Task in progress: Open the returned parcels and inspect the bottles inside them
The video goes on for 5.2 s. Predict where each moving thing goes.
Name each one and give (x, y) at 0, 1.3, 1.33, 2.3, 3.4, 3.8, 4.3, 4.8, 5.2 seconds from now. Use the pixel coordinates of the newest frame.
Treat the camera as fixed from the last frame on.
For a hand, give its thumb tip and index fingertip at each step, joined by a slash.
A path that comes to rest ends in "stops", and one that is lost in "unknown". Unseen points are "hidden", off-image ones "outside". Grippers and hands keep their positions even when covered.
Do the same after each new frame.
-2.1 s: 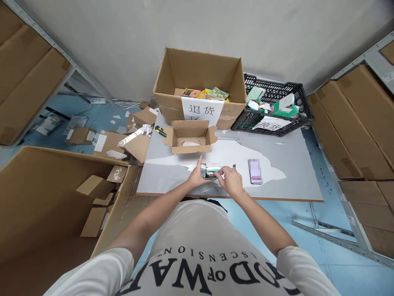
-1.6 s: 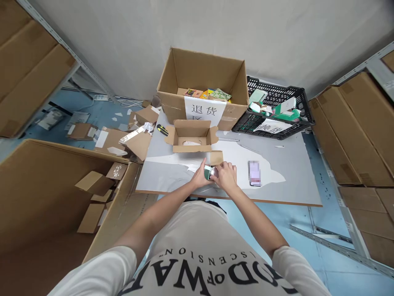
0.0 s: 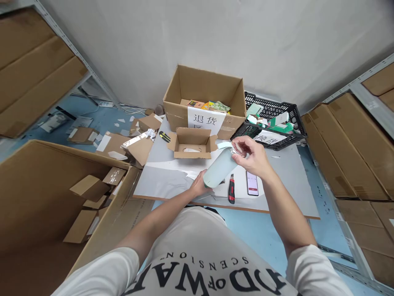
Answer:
pale blue bottle: (220, 168) (215, 170) (215, 170) (216, 169) (219, 165) (220, 168) (220, 168) (227, 163) (240, 178)
green and white product box: (207, 183) (224, 182) (224, 182) (224, 182) (224, 182) (224, 182) (224, 182) (224, 182) (216, 181)
left hand: (213, 191)/(209, 172) (203, 171)/(223, 180) (203, 171)/(224, 181) (210, 183)/(215, 173) (216, 188)/(210, 172) (209, 186)/(213, 178) (211, 187)/(209, 178) (208, 184)/(210, 174) (220, 199)/(214, 170)
right hand: (234, 156)/(233, 146) (236, 150)/(219, 145) (235, 151)/(219, 145) (235, 150)/(229, 140) (231, 149)/(230, 139) (234, 151)/(229, 143) (239, 153)/(233, 144) (245, 151)/(244, 141) (254, 182)/(263, 172)

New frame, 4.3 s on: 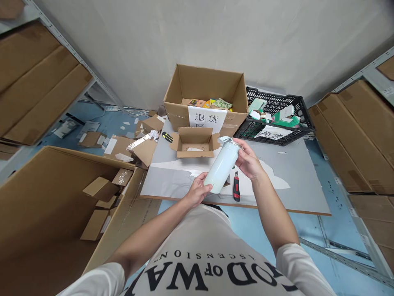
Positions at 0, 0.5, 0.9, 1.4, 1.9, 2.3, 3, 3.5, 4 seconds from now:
pale blue bottle: (222, 166) (228, 161) (243, 176) (228, 176) (221, 176) (219, 178) hidden hidden hidden
green and white product box: (226, 180) (226, 180) (219, 180) (216, 179) (215, 178) (216, 178) (214, 174) stops
left hand: (213, 186)/(212, 176) (210, 183)/(213, 172) (224, 197)/(217, 168) (220, 191)/(216, 167) (219, 188)/(214, 166) (219, 189)/(215, 166) (218, 188)/(214, 165) (216, 185)/(214, 168) (218, 185)/(215, 167)
right hand: (240, 150)/(234, 141) (246, 148)/(246, 138) (258, 180)/(267, 169) (233, 186)/(240, 173) (222, 185)/(224, 174) (220, 186)/(218, 172) (216, 182)/(212, 174) (221, 177)/(219, 175) (221, 180)/(218, 172)

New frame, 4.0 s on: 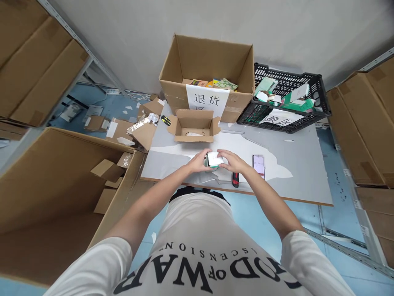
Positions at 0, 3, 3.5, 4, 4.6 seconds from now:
green and white product box: (214, 160) (266, 83) stops
small open cardboard box: (194, 127) (195, 128) (140, 113) (86, 108) hidden
left hand: (215, 170)/(214, 152) (186, 141)/(181, 134) (129, 131)/(124, 124) (75, 131)/(64, 123) (2, 238)/(11, 232)
right hand: (219, 165)/(216, 158) (211, 147)/(209, 135) (162, 134)/(160, 121) (119, 114)/(127, 98) (68, 160)/(68, 145)

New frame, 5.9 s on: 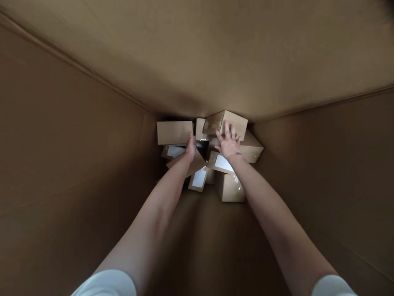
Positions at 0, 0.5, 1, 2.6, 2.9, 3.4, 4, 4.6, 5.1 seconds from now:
taped cardboard parcel with white label: (225, 125) (220, 124) (216, 135) hidden outside outside outside outside outside
left hand: (188, 133)/(198, 136) (190, 127)/(201, 128) (178, 135)/(190, 135) unknown
right hand: (216, 147)/(215, 132) (227, 145)/(228, 131) (236, 147)/(246, 137) unknown

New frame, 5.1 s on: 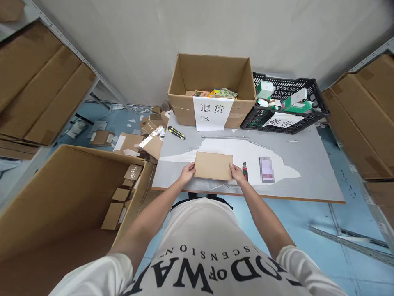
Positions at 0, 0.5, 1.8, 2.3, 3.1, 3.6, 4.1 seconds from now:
right hand: (231, 164)/(227, 166) (235, 170)/(231, 167) (232, 163)/(231, 167) (235, 173)/(233, 168) (231, 171)/(231, 168) (232, 166)/(231, 167) unknown

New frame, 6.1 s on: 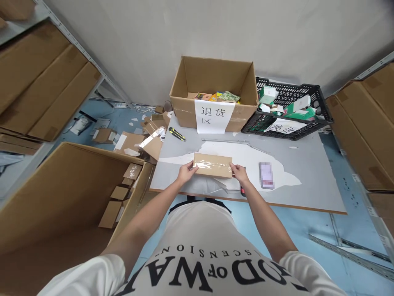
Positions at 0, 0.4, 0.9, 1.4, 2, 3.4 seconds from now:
red and black utility knife: (243, 187) (243, 187) (246, 177) (216, 154) (185, 163) (198, 161)
left hand: (198, 168)/(196, 160) (198, 169)/(193, 160) (199, 172)/(201, 167) (203, 183)/(207, 172) (203, 185)/(207, 173) (203, 186)/(207, 173)
right hand: (230, 164)/(230, 170) (247, 178)/(248, 177) (240, 186)/(246, 180) (234, 165)/(233, 154) (213, 166)/(202, 162) (231, 166)/(218, 164)

